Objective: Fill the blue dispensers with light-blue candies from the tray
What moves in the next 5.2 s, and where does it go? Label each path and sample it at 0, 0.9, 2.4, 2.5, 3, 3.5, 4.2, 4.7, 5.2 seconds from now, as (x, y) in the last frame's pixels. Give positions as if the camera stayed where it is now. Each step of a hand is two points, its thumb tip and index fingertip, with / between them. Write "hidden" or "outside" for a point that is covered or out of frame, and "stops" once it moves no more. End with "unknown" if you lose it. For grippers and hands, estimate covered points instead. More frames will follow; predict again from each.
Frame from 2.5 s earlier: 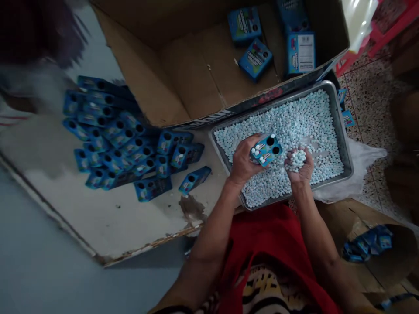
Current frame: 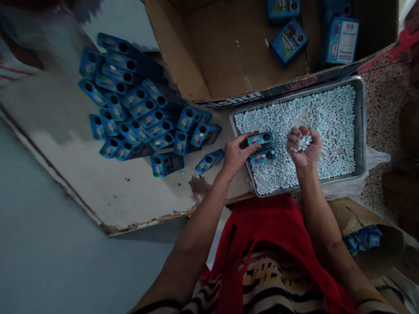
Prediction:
blue candy dispenser: (260, 139) (256, 132) (255, 136) (255, 136) (245, 147) (205, 135) (205, 139) stops
blue candy dispenser: (263, 157) (263, 157) (259, 157) (258, 155) (189, 200) (174, 154) (179, 159) stops
left hand: (261, 146)/(255, 136) (257, 137)/(251, 126) (268, 157)/(261, 150) (262, 157)/(256, 150) (192, 201)/(182, 203) (184, 159)/(172, 158) (204, 169)/(182, 167) (193, 167)/(194, 168) unknown
right hand: (311, 123)/(309, 136) (305, 133)/(306, 135) (292, 144)/(278, 145) (294, 140)/(290, 138) (244, 152)/(251, 140) (220, 137)/(214, 128) (247, 181)/(244, 179) (241, 179)/(241, 180) (315, 120)/(317, 118)

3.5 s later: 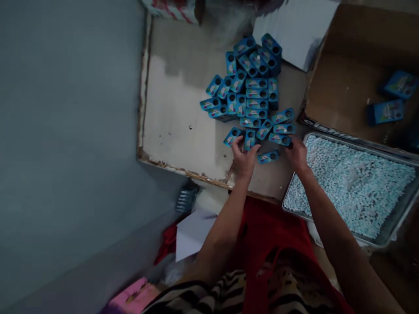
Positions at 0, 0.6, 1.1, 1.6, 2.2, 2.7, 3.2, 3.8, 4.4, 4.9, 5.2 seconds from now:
blue candy dispenser: (386, 112) (386, 112) (386, 112) (386, 112) (390, 118) (396, 100) (367, 150) (337, 203) (311, 167) (327, 176) (312, 179)
blue candy dispenser: outside outside outside outside (406, 142) outside (358, 189) (337, 193) (316, 161) (331, 173) (315, 175)
left hand: (250, 146)/(242, 140) (249, 159)/(235, 148) (243, 153)/(243, 153) unknown
right hand: (285, 146)/(285, 137) (279, 190)/(275, 186) (279, 186)/(275, 187) (385, 186)/(384, 184) (394, 144)/outside outside (367, 192)/(362, 187) (340, 190)/(341, 203) (380, 181)/(378, 174) (347, 176)/(343, 167) (349, 202)/(352, 194)

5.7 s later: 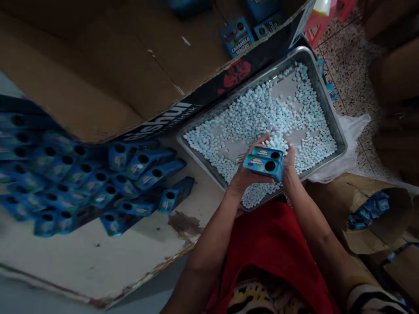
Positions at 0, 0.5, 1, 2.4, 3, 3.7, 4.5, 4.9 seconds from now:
blue candy dispenser: (262, 166) (247, 161) (247, 166) (230, 166) (243, 173) (226, 165) (234, 166) (237, 172)
blue candy dispenser: (266, 154) (240, 150) (244, 155) (224, 156) (240, 163) (218, 154) (227, 155) (234, 160)
left hand: (270, 183)/(264, 147) (258, 169)/(234, 145) (255, 168)/(242, 148) (242, 168)/(223, 151) (247, 176)/(235, 157) (238, 165)/(212, 149) (247, 165)/(223, 149) (245, 175)/(232, 157)
right hand: (284, 134)/(275, 132) (285, 128)/(275, 126) (271, 123)/(260, 131) (241, 134)/(248, 124) (255, 139)/(244, 154) (255, 185)/(251, 167) (248, 132)/(236, 153) (255, 139)/(234, 149)

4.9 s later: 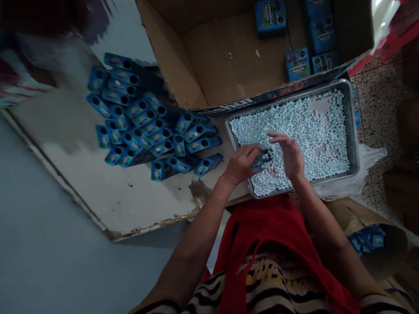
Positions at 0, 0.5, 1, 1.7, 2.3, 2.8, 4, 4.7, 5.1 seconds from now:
blue candy dispenser: (263, 162) (255, 161) (257, 164) (266, 163) (266, 163) (266, 163) (268, 163) (244, 156) (254, 157)
blue candy dispenser: (263, 153) (251, 152) (253, 154) (247, 147) (250, 147) (218, 183) stops
left hand: (268, 167)/(263, 149) (265, 168)/(252, 148) (267, 170)/(252, 149) (250, 154)/(248, 142) (252, 152)/(252, 140) (221, 187)/(210, 182) (274, 165)/(269, 156) (251, 158)/(241, 152) (257, 163)/(251, 154)
right hand: (294, 140)/(273, 143) (265, 150)/(266, 130) (297, 137)/(296, 142) (298, 118)/(287, 131) (295, 105)/(285, 129) (294, 146)/(286, 164) (292, 151)/(278, 153) (265, 164)/(266, 153) (282, 132)/(278, 140)

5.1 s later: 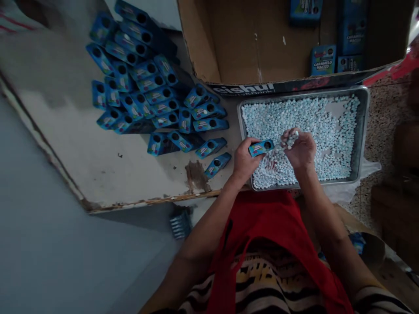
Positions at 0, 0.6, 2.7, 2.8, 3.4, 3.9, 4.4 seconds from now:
blue candy dispenser: (218, 165) (218, 165) (181, 125) (177, 121) hidden hidden hidden
blue candy dispenser: (306, 10) (306, 10) (306, 10) (306, 10) (312, 14) (263, 14) (254, 65)
blue candy dispenser: (356, 1) (356, 1) (356, 1) (356, 1) (351, 2) (297, 16) (306, 84)
blue candy dispenser: (211, 147) (211, 147) (175, 112) (174, 110) hidden hidden hidden
bunch of blue candy dispensers: (143, 83) (143, 83) (130, 73) (127, 76) stops
left hand: (263, 155)/(260, 144) (263, 154)/(259, 144) (180, 130)/(125, 118) (164, 129)/(96, 116) (308, 45)/(317, 3) (257, 42)/outside (271, 95)/(271, 50)
right hand: (298, 126)/(291, 134) (306, 133)/(301, 141) (194, 130)/(197, 99) (193, 143)/(195, 115) (346, 7)/outside (295, 42)/outside (295, 116)/(307, 75)

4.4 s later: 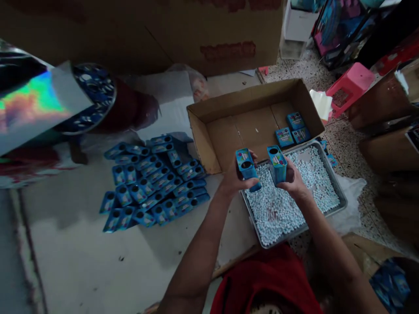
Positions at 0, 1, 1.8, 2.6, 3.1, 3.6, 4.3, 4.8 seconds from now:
blue candy dispenser: (246, 166) (274, 203) (251, 187) (282, 187) (278, 192) (279, 199) (270, 195) (266, 197)
blue candy dispenser: (277, 164) (276, 194) (243, 182) (280, 178) (274, 184) (276, 191) (266, 187) (261, 190)
left hand: (260, 181)/(253, 155) (283, 213)/(269, 191) (256, 186)/(244, 181) (281, 186)/(277, 179) (281, 197)/(270, 182) (282, 204)/(275, 187) (275, 199)/(265, 184) (270, 203)/(258, 188)
right hand: (277, 187)/(276, 156) (272, 220)/(274, 198) (272, 189)/(266, 185) (301, 181)/(295, 175) (309, 179)/(304, 178) (310, 177)/(298, 181) (297, 200)/(287, 190) (276, 187)/(278, 179)

